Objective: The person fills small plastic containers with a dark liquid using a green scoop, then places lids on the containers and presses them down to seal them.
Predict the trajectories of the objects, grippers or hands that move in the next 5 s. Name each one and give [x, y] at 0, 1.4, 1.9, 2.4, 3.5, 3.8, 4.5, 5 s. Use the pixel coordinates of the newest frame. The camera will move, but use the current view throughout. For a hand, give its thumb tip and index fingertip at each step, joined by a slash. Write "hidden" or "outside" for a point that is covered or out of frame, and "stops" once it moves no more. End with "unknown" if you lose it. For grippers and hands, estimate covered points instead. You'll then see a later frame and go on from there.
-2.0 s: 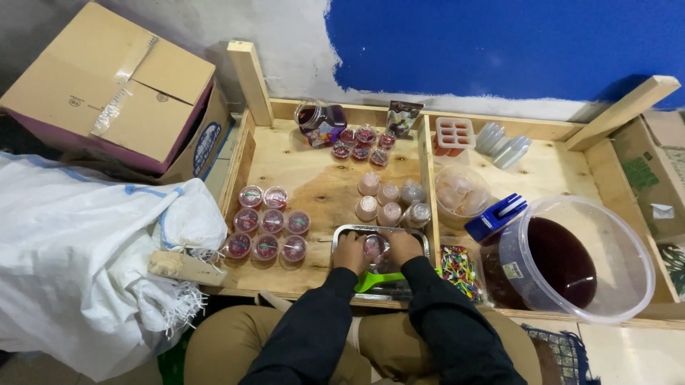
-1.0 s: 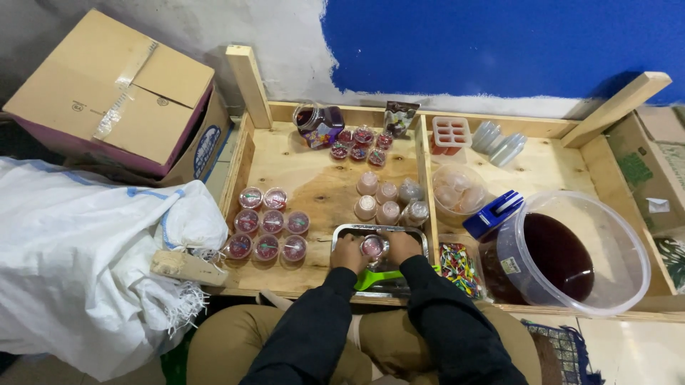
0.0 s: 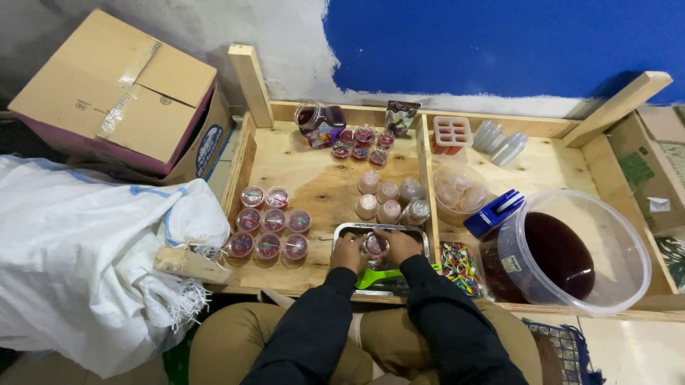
lidded plastic cup of dark red liquid: [376, 246] [376, 246] [374, 248] [376, 241] [373, 237] [375, 238] [380, 245] [382, 232]
left hand: [370, 256]/[365, 238] [363, 246]/[361, 231] [367, 253]/[366, 239] [366, 238]/[362, 242] [353, 222]/[360, 230] [360, 220]/[362, 226] [372, 225]/[369, 232] [366, 216]/[372, 220]
right hand: [376, 259]/[374, 233] [378, 247]/[391, 240] [379, 258]/[377, 235] [372, 250]/[381, 228] [386, 220]/[373, 242] [384, 223]/[375, 234] [388, 221]/[370, 241] [397, 214]/[376, 227]

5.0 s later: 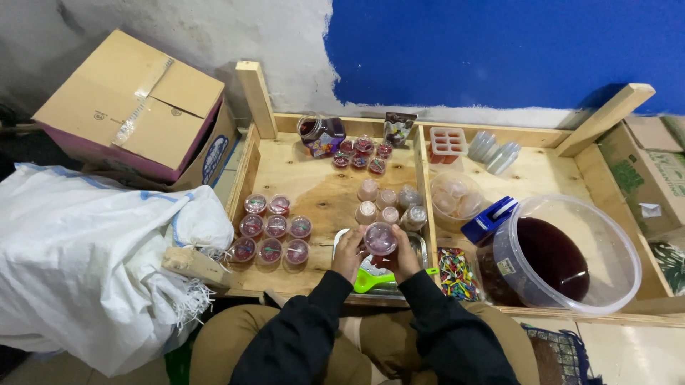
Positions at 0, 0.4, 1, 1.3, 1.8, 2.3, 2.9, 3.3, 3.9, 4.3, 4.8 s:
left hand: [364, 226]/[370, 229] [368, 230]/[368, 229] [383, 244]/[378, 221] [374, 233]/[368, 216] [371, 233]/[372, 230] [386, 239]/[377, 219] [366, 232]/[368, 224] [362, 230]/[371, 226] [365, 233]/[374, 231] [361, 224]/[369, 225] [368, 228]/[370, 230]
right hand: [394, 223]/[374, 237] [397, 224]/[370, 244] [402, 215]/[384, 232] [401, 222]/[374, 247] [396, 219]/[381, 239] [403, 221]/[389, 240] [395, 220]/[381, 241] [386, 226]/[380, 236] [380, 229]/[368, 242] [381, 225]/[381, 239] [390, 225]/[377, 244]

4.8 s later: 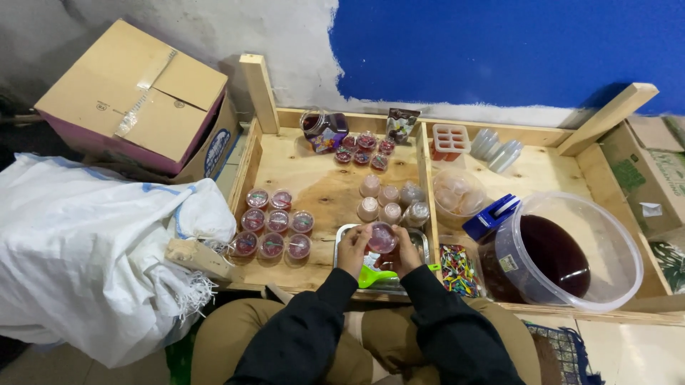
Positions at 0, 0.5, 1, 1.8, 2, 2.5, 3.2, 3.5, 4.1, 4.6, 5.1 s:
left hand: [370, 227]/[371, 229] [375, 227]/[377, 225] [371, 232]/[368, 228] [381, 234]/[376, 224] [391, 242]/[392, 229] [453, 262]/[452, 266] [453, 258]/[450, 256] [456, 256]/[454, 257] [448, 256]/[444, 254] [378, 250]/[379, 245] [367, 247]/[369, 244]
right hand: [392, 223]/[378, 243] [391, 222]/[387, 241] [389, 228]/[391, 231] [392, 246]/[397, 243] [411, 247]/[414, 236] [445, 261]/[447, 261] [449, 248]/[448, 249] [449, 254]/[451, 253] [448, 257]/[448, 253] [386, 246]/[387, 247] [372, 244]/[374, 238]

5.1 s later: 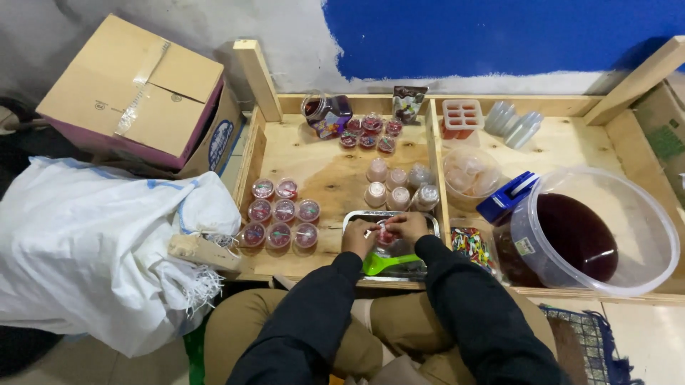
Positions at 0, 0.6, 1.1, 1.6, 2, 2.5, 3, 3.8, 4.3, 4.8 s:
lidded plastic cup of dark red liquid: [386, 234] [384, 233] [385, 233] [387, 233] [382, 232] [350, 237] [330, 199] [306, 190] stops
tiny plastic spoon: [382, 227] [382, 228] [385, 230] [387, 229] [382, 227] [348, 233] [329, 195] [309, 188] stops
left hand: [377, 230]/[379, 228] [380, 240]/[378, 237] [379, 239]/[381, 235] [383, 240]/[383, 231] [375, 228]/[365, 208] [344, 236]/[333, 220] [338, 212]/[322, 206] [335, 204]/[319, 196] [354, 190]/[350, 189] [360, 189]/[353, 188]
right hand: [382, 227]/[385, 222] [388, 229]/[388, 226] [396, 223]/[396, 221] [393, 232]/[393, 227] [390, 227]/[392, 223] [360, 235]/[364, 230] [345, 201]/[351, 198] [338, 193]/[339, 188] [368, 201]/[384, 183] [370, 194]/[386, 184]

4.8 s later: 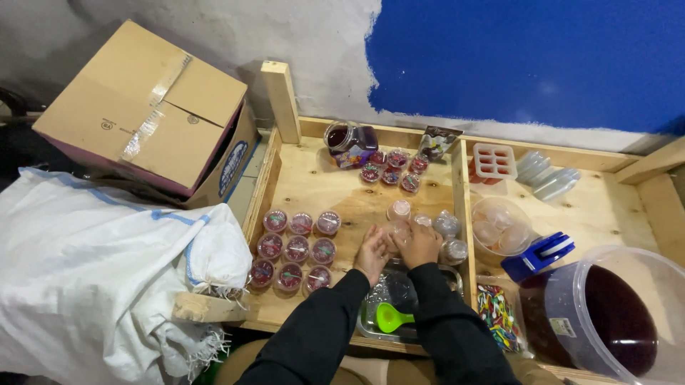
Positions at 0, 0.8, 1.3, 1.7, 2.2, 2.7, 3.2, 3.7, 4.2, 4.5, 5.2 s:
green plastic scoop: [401, 318] [401, 318] [406, 298] [416, 300] [544, 272] [649, 297] [603, 310] [610, 290] [600, 299] [592, 315] [607, 302]
empty clear plastic cup: [397, 234] [386, 273] [389, 283] [393, 279] [426, 286] stops
left hand: [384, 228]/[374, 222] [403, 292]/[381, 247] [401, 307]/[383, 259] [403, 301]/[383, 259] [438, 310]/[413, 262] [436, 306]/[420, 268] stops
right hand: [391, 232]/[408, 222] [405, 286]/[414, 273] [427, 294]/[427, 293] [430, 286]/[432, 272] [607, 271]/[580, 265] [658, 286]/[664, 286] [582, 303]/[590, 303] [631, 277]/[624, 276] [582, 291]/[589, 289] [591, 282]/[591, 299] [596, 292]/[598, 296]

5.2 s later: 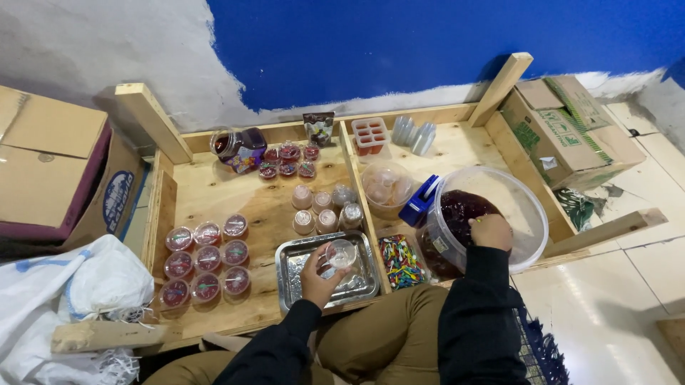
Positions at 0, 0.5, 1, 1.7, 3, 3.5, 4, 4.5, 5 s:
green plastic scoop: [470, 220] [473, 209] [473, 221] [482, 208] [466, 222] [481, 202] [469, 230] [480, 225] [498, 226]
empty clear plastic cup: [340, 255] [340, 255] [340, 255] [341, 255] [341, 255] [342, 255] [342, 255] [333, 256] [309, 262]
left hand: [349, 271]/[328, 243] [348, 271]/[328, 244] [349, 272]/[328, 243] [350, 272]/[329, 244] [350, 272]/[329, 244] [350, 273]/[330, 244] [350, 273]/[330, 244] [344, 273]/[323, 246] [321, 277]/[299, 252]
right hand: [475, 219]/[479, 222] [493, 196]/[485, 199] [469, 220]/[473, 224] [477, 205]/[481, 201] [457, 220]/[468, 222] [486, 196]/[491, 195] [462, 215]/[468, 233] [513, 204]/[496, 218] [561, 226]/[541, 227]

